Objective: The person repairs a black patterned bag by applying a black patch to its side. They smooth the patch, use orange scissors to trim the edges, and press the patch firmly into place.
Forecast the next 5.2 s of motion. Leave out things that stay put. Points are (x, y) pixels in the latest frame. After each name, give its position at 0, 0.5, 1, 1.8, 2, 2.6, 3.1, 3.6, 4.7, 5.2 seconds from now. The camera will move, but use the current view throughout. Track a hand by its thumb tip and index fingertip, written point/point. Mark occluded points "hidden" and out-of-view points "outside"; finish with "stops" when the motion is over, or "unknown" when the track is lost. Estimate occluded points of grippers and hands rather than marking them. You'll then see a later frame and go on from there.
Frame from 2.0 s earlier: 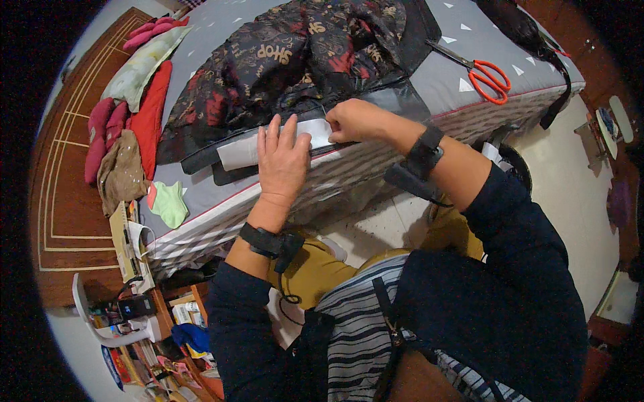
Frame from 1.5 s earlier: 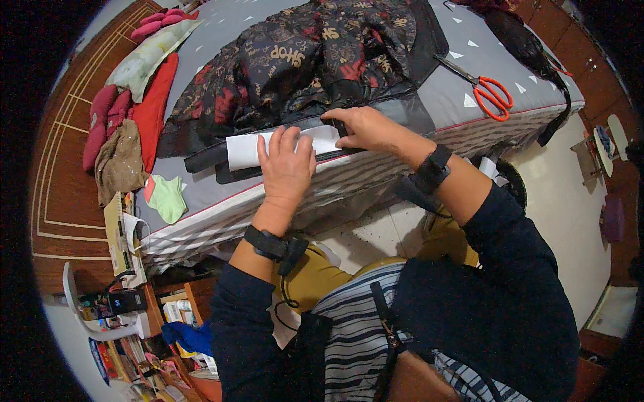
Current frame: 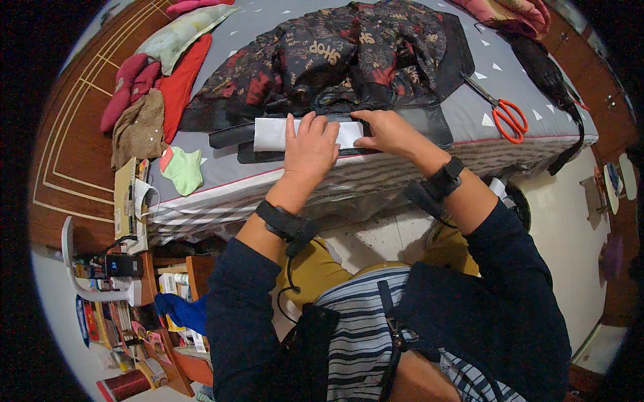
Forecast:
black leather patch with white backing: (300, 135) (300, 134) (302, 137) (301, 138) (302, 137) (311, 131) (304, 149) (305, 147) (309, 155) (313, 148)
left hand: (333, 146)/(334, 127) (332, 147)/(331, 126) (329, 147)/(330, 127) (330, 143)/(323, 128) (337, 144)/(323, 128) (320, 156)/(324, 141) (301, 195)/(308, 179) (253, 155)/(250, 150) (263, 164)/(257, 160) (264, 164)/(257, 163)
right hand: (357, 144)/(354, 115) (357, 147)/(352, 116) (358, 141)/(352, 116) (355, 132)/(351, 118) (356, 135)/(351, 117) (363, 127)/(351, 118) (361, 129)/(351, 117) (365, 129)/(352, 113) (365, 127)/(360, 108) (359, 136)/(360, 126)

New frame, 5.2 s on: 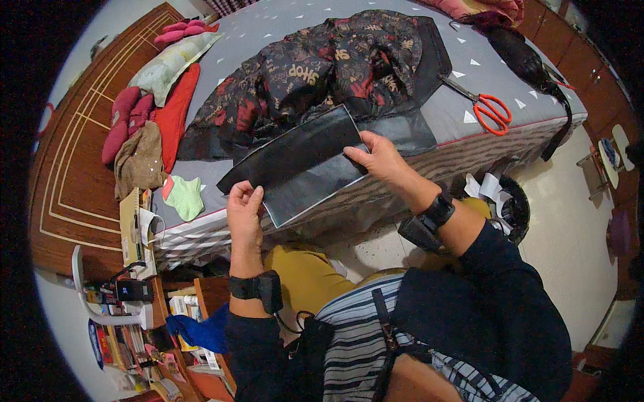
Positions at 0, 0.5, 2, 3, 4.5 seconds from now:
black leather patch with white backing: (304, 166) (326, 199) (295, 169) (307, 176) (301, 170)
left hand: (260, 186)/(253, 185) (299, 167)/(295, 158) (302, 145)/(294, 134) (312, 146)/(308, 142) (260, 144)/(270, 133)
right hand: (346, 150)/(347, 141) (349, 165)/(344, 158) (323, 194)/(324, 206) (333, 202)/(331, 216) (336, 195)/(333, 210)

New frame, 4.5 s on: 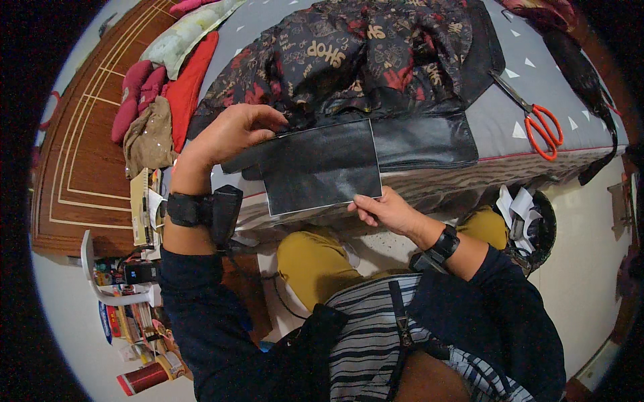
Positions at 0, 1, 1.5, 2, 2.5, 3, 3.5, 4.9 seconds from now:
black leather patch with white backing: (316, 167) (316, 161) (322, 159) (313, 137) (311, 143) (307, 137) (308, 136) (311, 131)
left hand: (269, 135)/(282, 122) (278, 141)/(290, 127) (315, 147)/(324, 115) (307, 106)/(312, 97) (312, 114)/(319, 94) (340, 176)/(340, 151) (340, 171)/(340, 165) (343, 161)/(343, 157)
right hand: (354, 197)/(349, 211) (352, 191)/(347, 205) (349, 188)/(342, 204) (348, 201)/(345, 200) (368, 193)/(360, 176) (391, 175)/(385, 156) (393, 174)/(382, 158) (386, 176)/(382, 155)

